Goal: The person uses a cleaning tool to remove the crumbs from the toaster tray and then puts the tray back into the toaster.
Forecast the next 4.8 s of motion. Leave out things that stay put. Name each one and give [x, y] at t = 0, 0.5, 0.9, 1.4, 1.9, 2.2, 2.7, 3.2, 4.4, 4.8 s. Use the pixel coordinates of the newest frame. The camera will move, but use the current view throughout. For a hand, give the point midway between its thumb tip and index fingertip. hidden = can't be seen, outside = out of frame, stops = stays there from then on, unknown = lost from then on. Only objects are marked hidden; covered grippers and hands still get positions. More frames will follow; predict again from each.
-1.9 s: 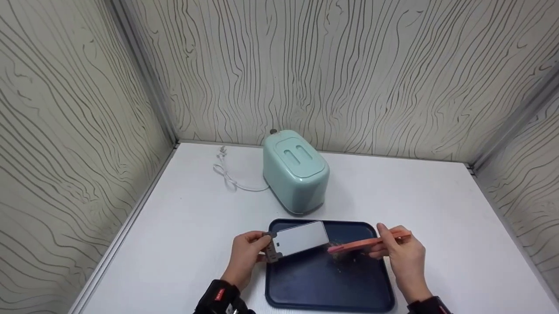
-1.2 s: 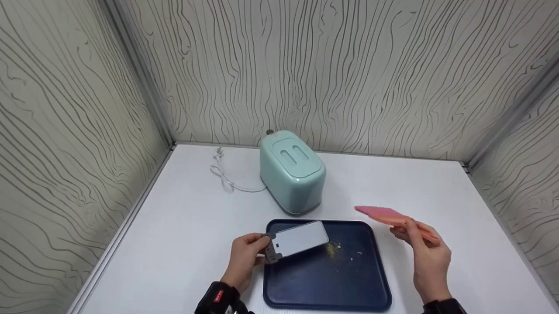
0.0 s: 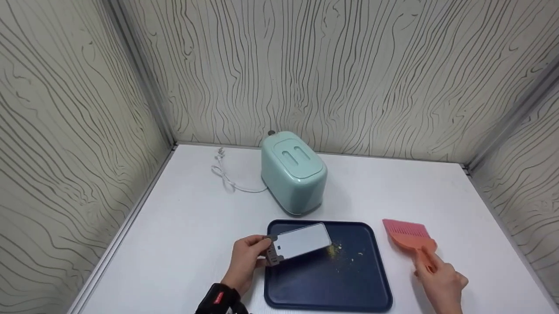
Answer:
metal crumb tray with gray handle: [300, 242] [300, 241] [301, 241] [301, 240] [305, 227] [311, 218] [322, 210] [333, 210] [332, 204] [334, 202]
left hand: [279, 246] [279, 245] [279, 246] [278, 245] [284, 237] [293, 233] [307, 232] [317, 236] [330, 244] [334, 246]
right hand: [429, 258] [429, 278] [425, 280] [427, 279] [411, 253] [366, 250] [322, 250] [327, 248] [341, 239] [348, 237]

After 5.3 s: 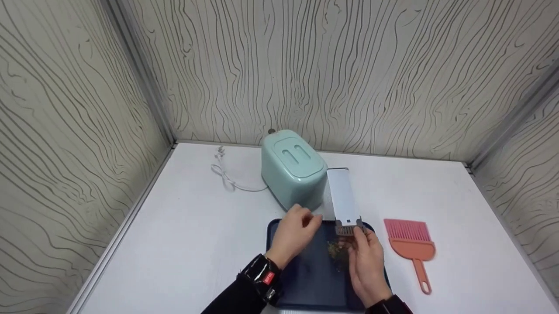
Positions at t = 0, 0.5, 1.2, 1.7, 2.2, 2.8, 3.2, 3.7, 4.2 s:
metal crumb tray with gray handle: [343, 200] [353, 198] [354, 198] [356, 201] [352, 203] [335, 203] [325, 206] [317, 211] [310, 211]
mint green toaster: [294, 171] [294, 171] [294, 171] [290, 171] [277, 170] [262, 169] stops
left hand: [325, 229] [316, 190] [312, 184] [310, 184] [298, 182] [286, 179] stops
right hand: [362, 233] [371, 230] [374, 231] [376, 231] [375, 231] [361, 226] [351, 226] [345, 226] [339, 225]

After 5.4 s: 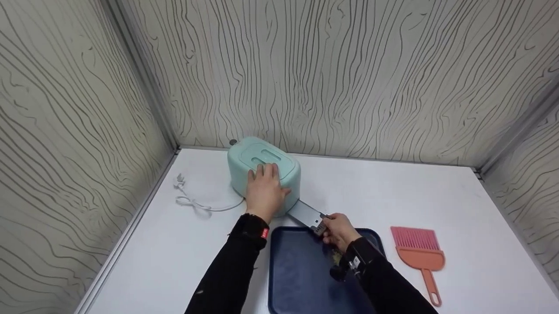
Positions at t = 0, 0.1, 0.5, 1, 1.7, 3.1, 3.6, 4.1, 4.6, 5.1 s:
metal crumb tray with gray handle: [304, 214] [303, 214] [303, 213] [301, 212] [298, 212] [295, 208] stops
right hand: [330, 227] [329, 228] [329, 231] [327, 230] [319, 223] [309, 215] [307, 222] [302, 222] stops

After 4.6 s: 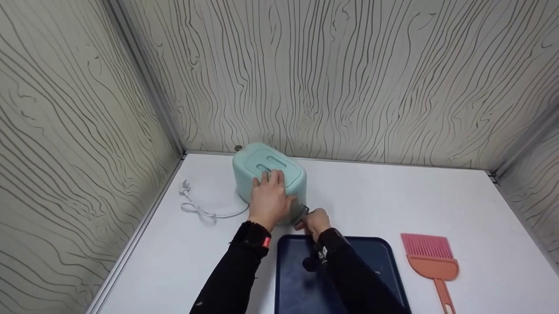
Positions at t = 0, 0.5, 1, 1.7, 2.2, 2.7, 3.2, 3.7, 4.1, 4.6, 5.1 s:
right hand: [308, 228] [307, 228] [306, 227] [306, 228] [305, 228] [305, 229] [312, 221] [311, 216] [310, 215] [310, 215] [309, 221]

